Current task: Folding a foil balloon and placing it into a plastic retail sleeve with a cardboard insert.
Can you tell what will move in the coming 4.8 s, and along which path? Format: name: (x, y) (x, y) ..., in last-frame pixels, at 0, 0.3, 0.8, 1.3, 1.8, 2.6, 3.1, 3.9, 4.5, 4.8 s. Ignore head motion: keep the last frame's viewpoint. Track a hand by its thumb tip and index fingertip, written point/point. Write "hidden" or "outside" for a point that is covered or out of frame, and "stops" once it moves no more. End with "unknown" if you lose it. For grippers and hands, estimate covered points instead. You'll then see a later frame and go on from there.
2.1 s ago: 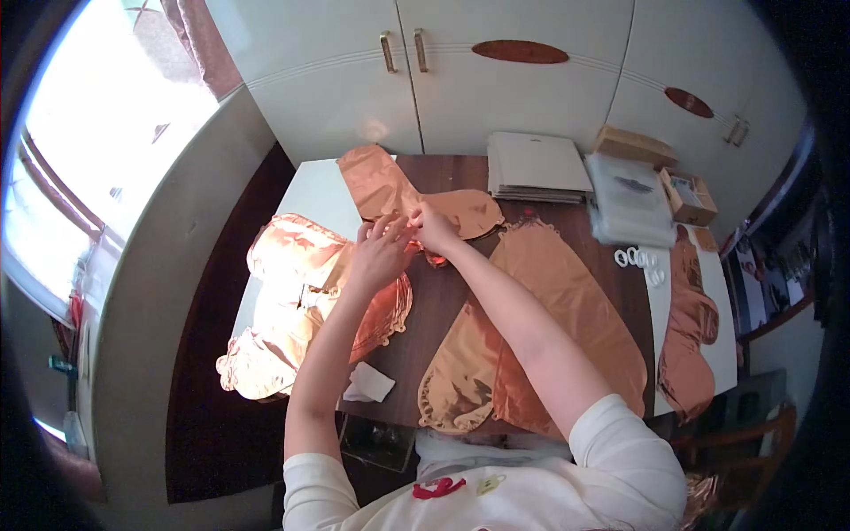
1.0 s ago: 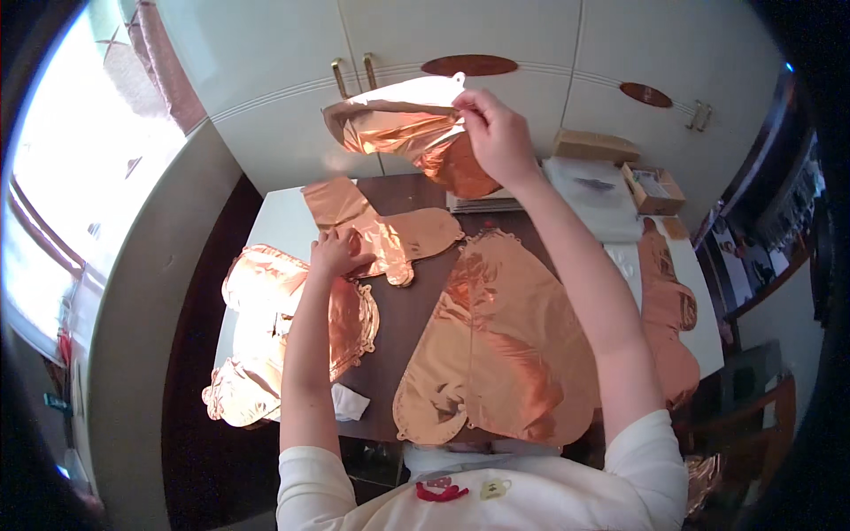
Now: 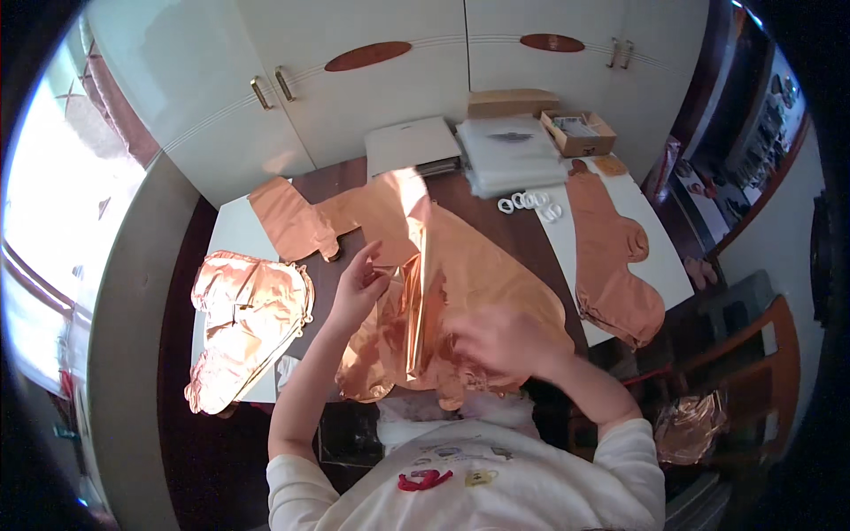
rose-gold foil balloon with a wide base: (422, 305) (454, 310) (454, 310) (460, 313) (462, 315) stops
left hand: (387, 276)/(380, 239) (396, 279)/(394, 251) (424, 312)/(417, 273) (445, 317)/(434, 274) (441, 316)/(429, 271) unknown
right hand: (459, 352)/(451, 330) (488, 290)/(481, 273) (490, 289)/(482, 274) (494, 284)/(485, 274) (496, 284)/(485, 276) (490, 294)/(475, 276) (491, 291)/(476, 278) (492, 290)/(479, 275) (473, 263)/(487, 250) (477, 288)/(480, 270)

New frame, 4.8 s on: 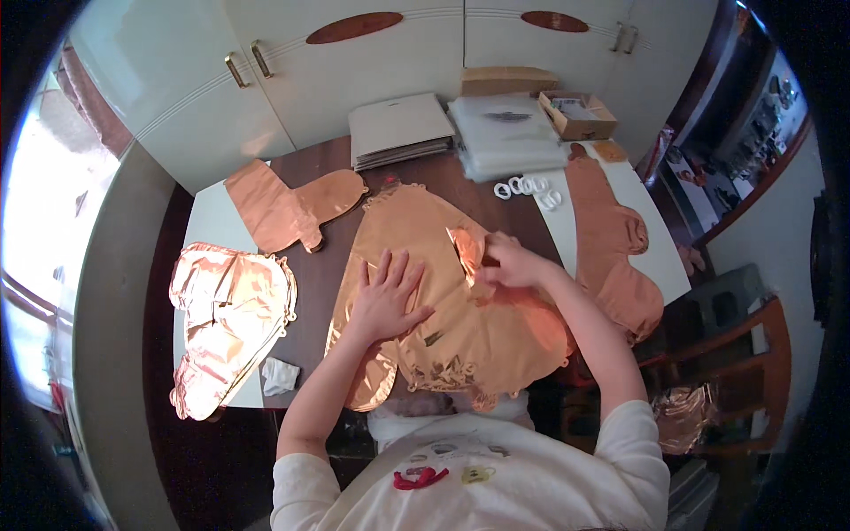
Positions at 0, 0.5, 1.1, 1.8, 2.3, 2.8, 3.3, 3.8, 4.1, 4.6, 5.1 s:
rose-gold foil balloon with a wide base: (458, 312) (452, 318) (446, 321) (443, 318) (440, 323) (448, 326) (457, 323) (460, 322) (441, 320) (436, 326) (435, 327)
left hand: (430, 310)/(418, 262) (428, 318)/(416, 263) (426, 282)/(421, 250) (445, 276)/(440, 230) (450, 283)/(446, 239) (438, 323)/(451, 273) (437, 328)/(451, 273) (437, 331)/(449, 274) (435, 330)/(449, 275) (442, 324)/(451, 274) (441, 342)/(449, 272)
right hand: (470, 279)/(472, 258) (455, 304)/(456, 255) (442, 307)/(445, 263) (458, 328)/(457, 286) (460, 328)/(461, 284) (472, 333)/(464, 300) (552, 383)/(548, 377) (494, 382)/(508, 341) (448, 390)/(447, 356) (444, 390)/(432, 367) (467, 378)/(460, 354)

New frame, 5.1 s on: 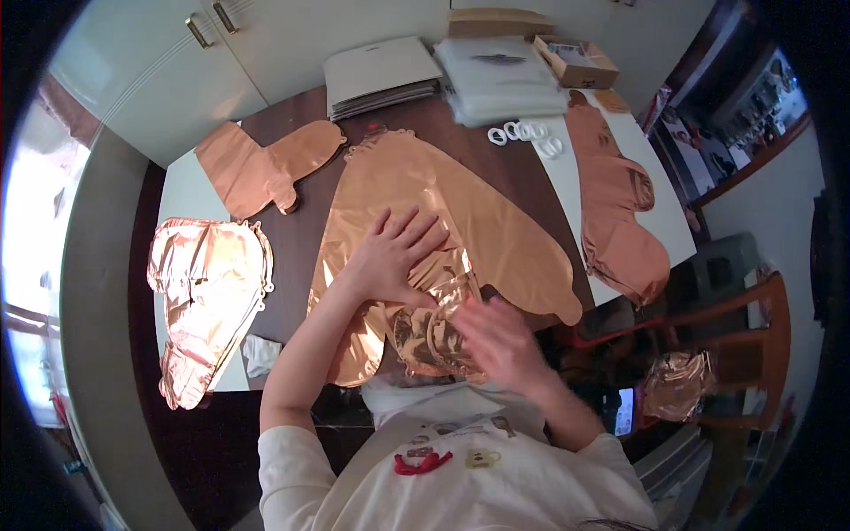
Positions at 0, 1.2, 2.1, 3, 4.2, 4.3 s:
rose-gold foil balloon with a wide base: (428, 289) (441, 299) (444, 306) (442, 301) (441, 291) (441, 291)
left hand: (435, 305)/(442, 227) (443, 316)/(459, 262) (443, 326)/(470, 279) (443, 329)/(467, 261) (445, 311)/(455, 256) (445, 311)/(455, 256)
right hand: (466, 346)/(457, 320) (479, 333)/(472, 278) (495, 345)/(486, 338) (494, 371)/(488, 358) (508, 294)/(500, 261) (509, 295)/(501, 262)

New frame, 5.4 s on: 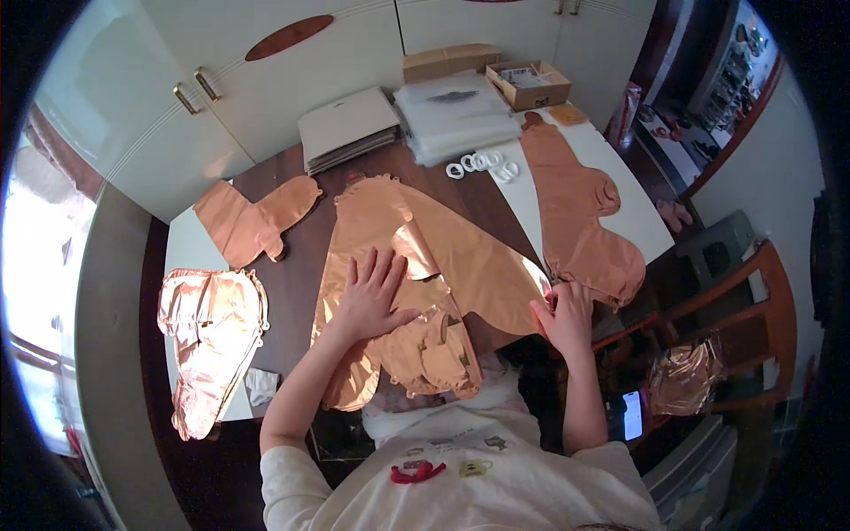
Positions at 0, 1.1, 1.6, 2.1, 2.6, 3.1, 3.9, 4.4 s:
rose-gold foil balloon with a wide base: (422, 319) (404, 342) (404, 343) (402, 344) stops
rose-gold V-shaped foil balloon: (465, 259) (400, 283) (403, 284) (403, 285) (394, 283) (392, 282) (404, 281) (403, 285)
left hand: (417, 314)/(398, 257) (405, 289)/(407, 254) (400, 297)/(403, 265) (399, 296)/(404, 263) (429, 280)/(433, 247) (456, 289)/(440, 240) (438, 250)/(410, 193) unknown
right hand: (535, 302)/(555, 295) (480, 303)/(459, 293) (484, 305)/(454, 299) (480, 308)/(458, 302) (483, 308)/(462, 302) (482, 308)/(461, 303) (485, 309)/(462, 304) (473, 288)/(444, 277)

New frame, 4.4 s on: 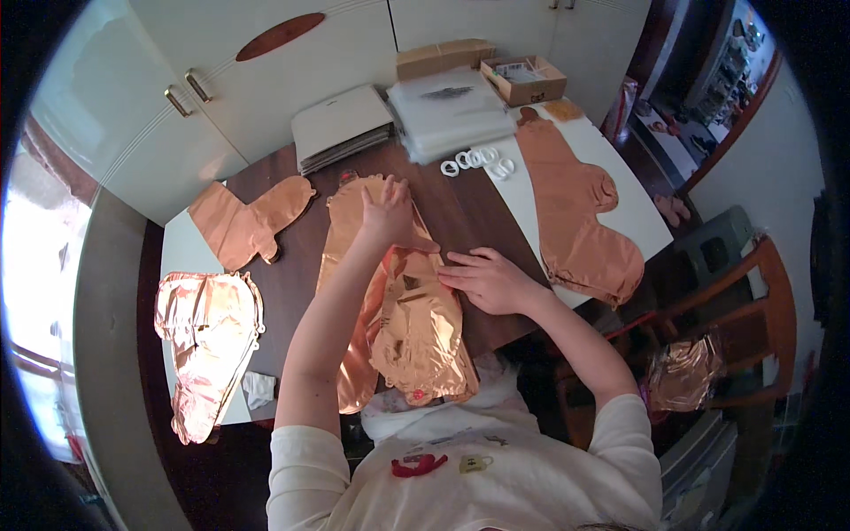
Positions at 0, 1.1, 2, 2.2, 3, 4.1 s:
rose-gold foil balloon with a wide base: (393, 348) (392, 346) (402, 342) (406, 342) stops
right hand: (470, 288)/(441, 276) (485, 327)/(456, 312) (440, 247)/(433, 218) (432, 246)/(429, 217) (429, 266)/(426, 221) (423, 298)/(412, 245)

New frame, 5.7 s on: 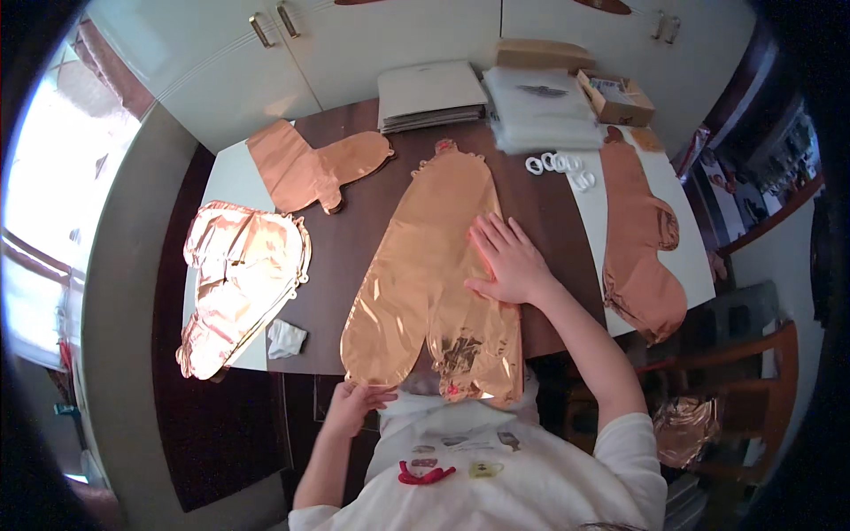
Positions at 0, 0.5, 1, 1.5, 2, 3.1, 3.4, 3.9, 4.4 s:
rose-gold V-shaped foil balloon: (438, 265) (460, 271) (462, 269) (460, 270) (461, 272) (463, 279) (465, 278) (466, 270) (473, 271)
left hand: (362, 375)/(376, 380) (471, 379)/(464, 370) (465, 320)/(457, 284) (430, 258)/(417, 208) (431, 261)/(420, 210) (431, 319)/(425, 241) (436, 338)/(429, 256) (436, 264)/(414, 200) (441, 262)/(417, 206)
right hand: (470, 282)/(476, 226) (477, 272)/(476, 225) (480, 277)/(458, 277) (477, 284)/(461, 277) (476, 287)/(464, 279) (480, 284)/(469, 279) (481, 284)/(471, 280) (481, 282)/(471, 279) (487, 200)/(489, 179)

